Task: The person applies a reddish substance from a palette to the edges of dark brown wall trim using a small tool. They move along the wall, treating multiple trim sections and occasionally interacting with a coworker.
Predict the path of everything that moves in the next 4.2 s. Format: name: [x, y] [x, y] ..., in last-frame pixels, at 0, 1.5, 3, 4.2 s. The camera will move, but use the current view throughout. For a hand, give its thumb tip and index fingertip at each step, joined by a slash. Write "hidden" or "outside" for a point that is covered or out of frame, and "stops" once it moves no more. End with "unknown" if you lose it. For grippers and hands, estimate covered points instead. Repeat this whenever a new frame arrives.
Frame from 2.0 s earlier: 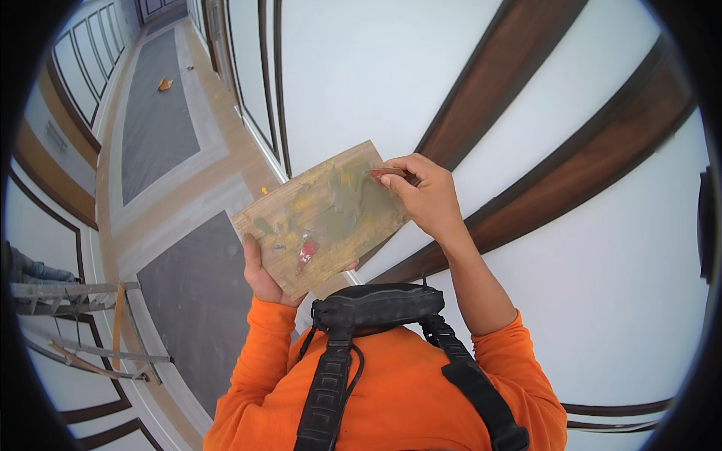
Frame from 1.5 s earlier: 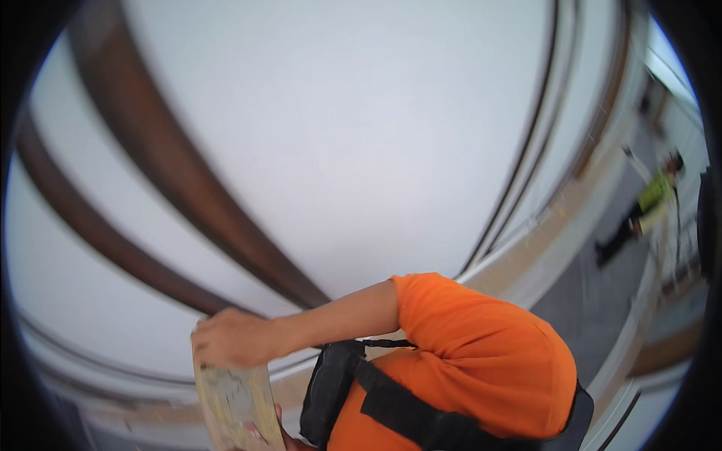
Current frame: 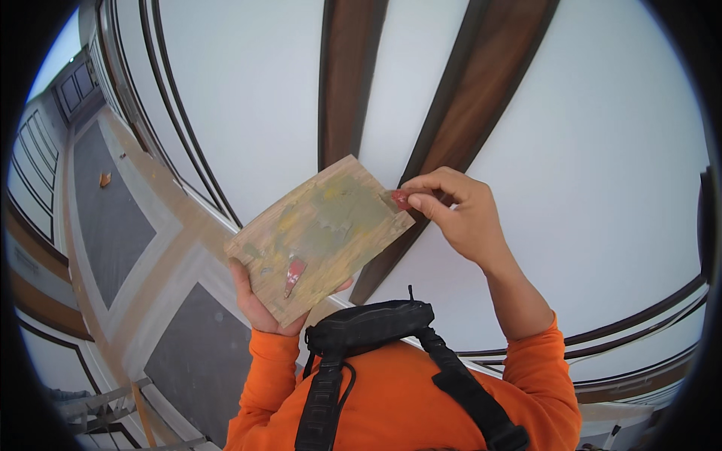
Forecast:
wooden palette board with putty: [319, 238] [193, 154] [267, 210] [230, 167]
left hand: [230, 260]/[281, 225] [191, 179]/[180, 136] [335, 235]/[284, 172] [313, 198]/[260, 132]

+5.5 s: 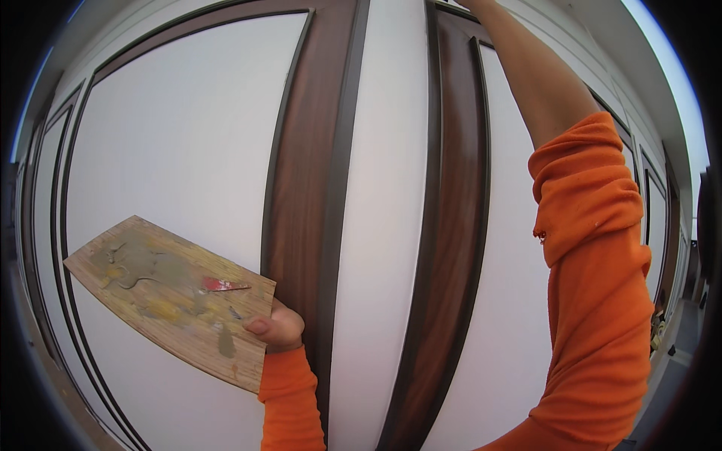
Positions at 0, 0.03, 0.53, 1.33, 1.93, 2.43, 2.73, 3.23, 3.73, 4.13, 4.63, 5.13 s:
wooden palette board with putty: [174, 297] [173, 296] [193, 296] [179, 300] [169, 297] [177, 296] stops
small red scraper: hidden hidden hidden [185, 245] [362, 16] hidden hidden hidden hidden hidden hidden hidden
left hand: [240, 312]/[195, 276] [239, 311]/[195, 276] [277, 311]/[223, 278] [269, 303]/[213, 279] [244, 304]/[191, 279] [248, 309]/[191, 284] [250, 308]/[197, 280] [252, 312]/[199, 282] [256, 308]/[201, 285] [243, 310]/[195, 282] [251, 311]/[203, 282] [248, 313]/[202, 281]
right hand: outside outside [355, 9]/[346, 7] [197, 229]/[191, 229] [381, 14]/[375, 12] outside/[440, 1] [433, 4]/[431, 3] outside outside outside outside outside

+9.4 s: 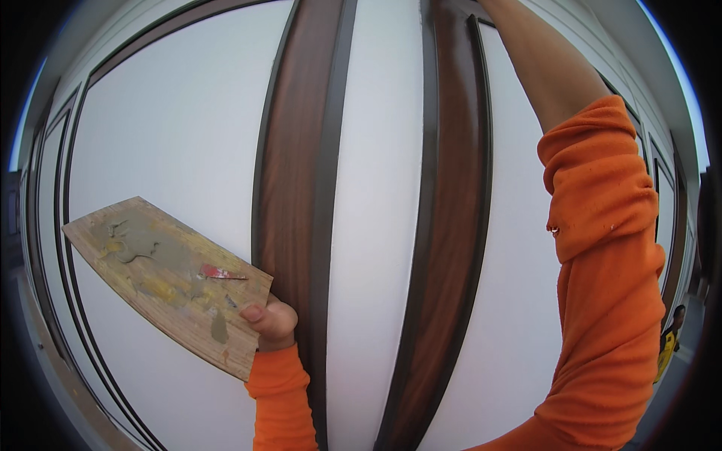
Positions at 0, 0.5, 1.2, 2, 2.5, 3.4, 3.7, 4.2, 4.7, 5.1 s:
left hand: [250, 299]/[196, 268] [255, 296]/[195, 269] [234, 291]/[182, 263] [234, 290]/[185, 260] [235, 289]/[183, 262] [238, 289]/[187, 262] [237, 291]/[189, 263] [239, 291]/[194, 259] stops
right hand: outside outside outside/[496, 0] outside outside outside stops

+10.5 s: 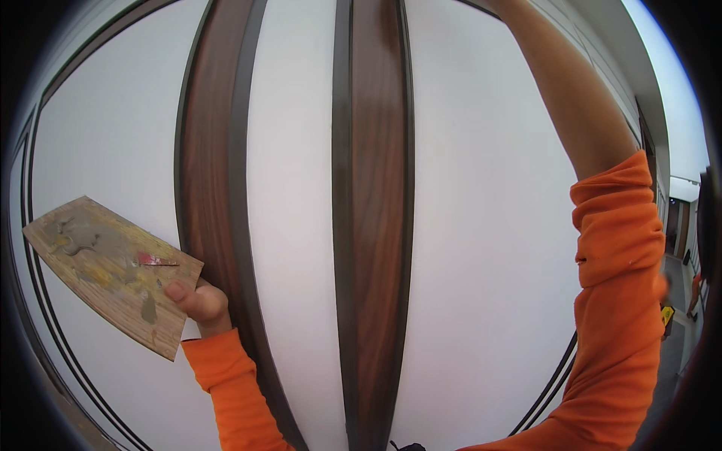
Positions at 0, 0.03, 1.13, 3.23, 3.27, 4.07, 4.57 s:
left hand: [170, 279]/[127, 258] [170, 280]/[127, 259] [167, 278]/[124, 258] [167, 294]/[153, 266] [186, 305]/[170, 276] outside unknown

